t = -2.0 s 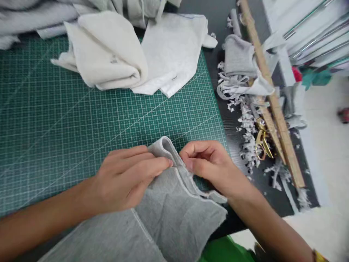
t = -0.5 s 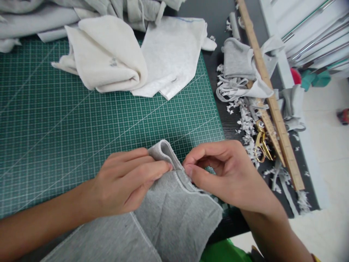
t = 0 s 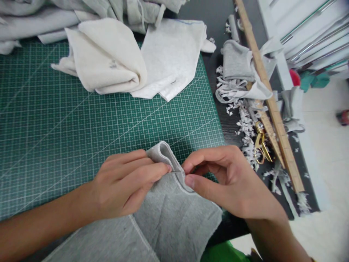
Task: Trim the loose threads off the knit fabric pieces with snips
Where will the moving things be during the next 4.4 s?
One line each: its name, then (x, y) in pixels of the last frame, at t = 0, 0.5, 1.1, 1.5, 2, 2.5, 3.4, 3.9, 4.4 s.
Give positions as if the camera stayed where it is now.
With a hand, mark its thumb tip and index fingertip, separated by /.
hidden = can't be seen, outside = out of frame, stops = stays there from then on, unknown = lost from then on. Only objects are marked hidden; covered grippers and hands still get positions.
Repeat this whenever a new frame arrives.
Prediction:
grey knit fabric piece: (160, 218) (161, 217) (162, 218) (161, 213) (161, 215) (161, 215) (162, 220) (164, 213) (161, 199)
blue-handled thread snips: (165, 172) (165, 175) (162, 176) (163, 177) (163, 178) (163, 178) hidden hidden (149, 158)
left hand: (154, 169)/(168, 171) (154, 172)/(168, 172) (152, 174)/(163, 177) (152, 172)/(165, 174) (152, 176)/(166, 176) (150, 177)/(166, 176) unknown
right hand: (180, 188)/(183, 181) (182, 182)/(186, 179) (175, 188)/(185, 182) (175, 188)/(185, 181) (178, 194)/(186, 185) (181, 192)/(186, 184) (174, 197)/(184, 188) (177, 184)/(187, 181) (166, 157)/(172, 168)

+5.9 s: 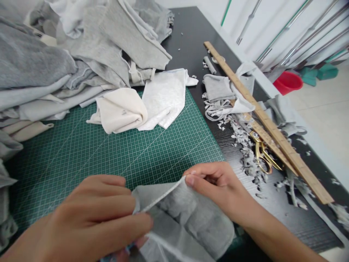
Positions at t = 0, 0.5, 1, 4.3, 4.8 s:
grey knit fabric piece: (180, 221) (161, 212) (185, 216) (188, 201) (187, 208)
blue-handled thread snips: hidden hidden (159, 241) hidden (164, 183)
right hand: (178, 186)/(185, 196) (198, 173)/(204, 184) (197, 179)/(206, 197) (191, 187)/(191, 181) (189, 180)/(192, 183)

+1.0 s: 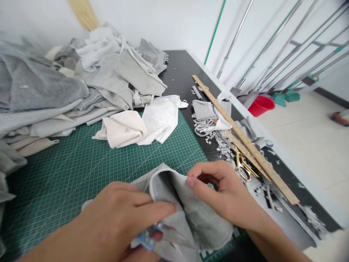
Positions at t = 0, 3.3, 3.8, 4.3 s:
grey knit fabric piece: (177, 211) (180, 199) (180, 207) (175, 207)
blue-handled thread snips: (157, 237) hidden (161, 188) hidden
right hand: (186, 180)/(192, 194) (182, 189)/(182, 184) (181, 184)/(184, 188) (185, 178)/(174, 171)

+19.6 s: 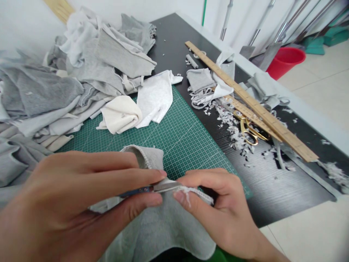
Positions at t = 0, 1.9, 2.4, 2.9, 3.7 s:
grey knit fabric piece: (155, 218) (171, 189) (177, 193) (176, 201) (163, 206)
blue-handled thread snips: (151, 189) hidden hidden (184, 164) (201, 159)
right hand: (173, 188)/(171, 201) (253, 132)/(246, 127) (209, 157)/(204, 161) (215, 160)/(211, 165) (216, 158)/(211, 160)

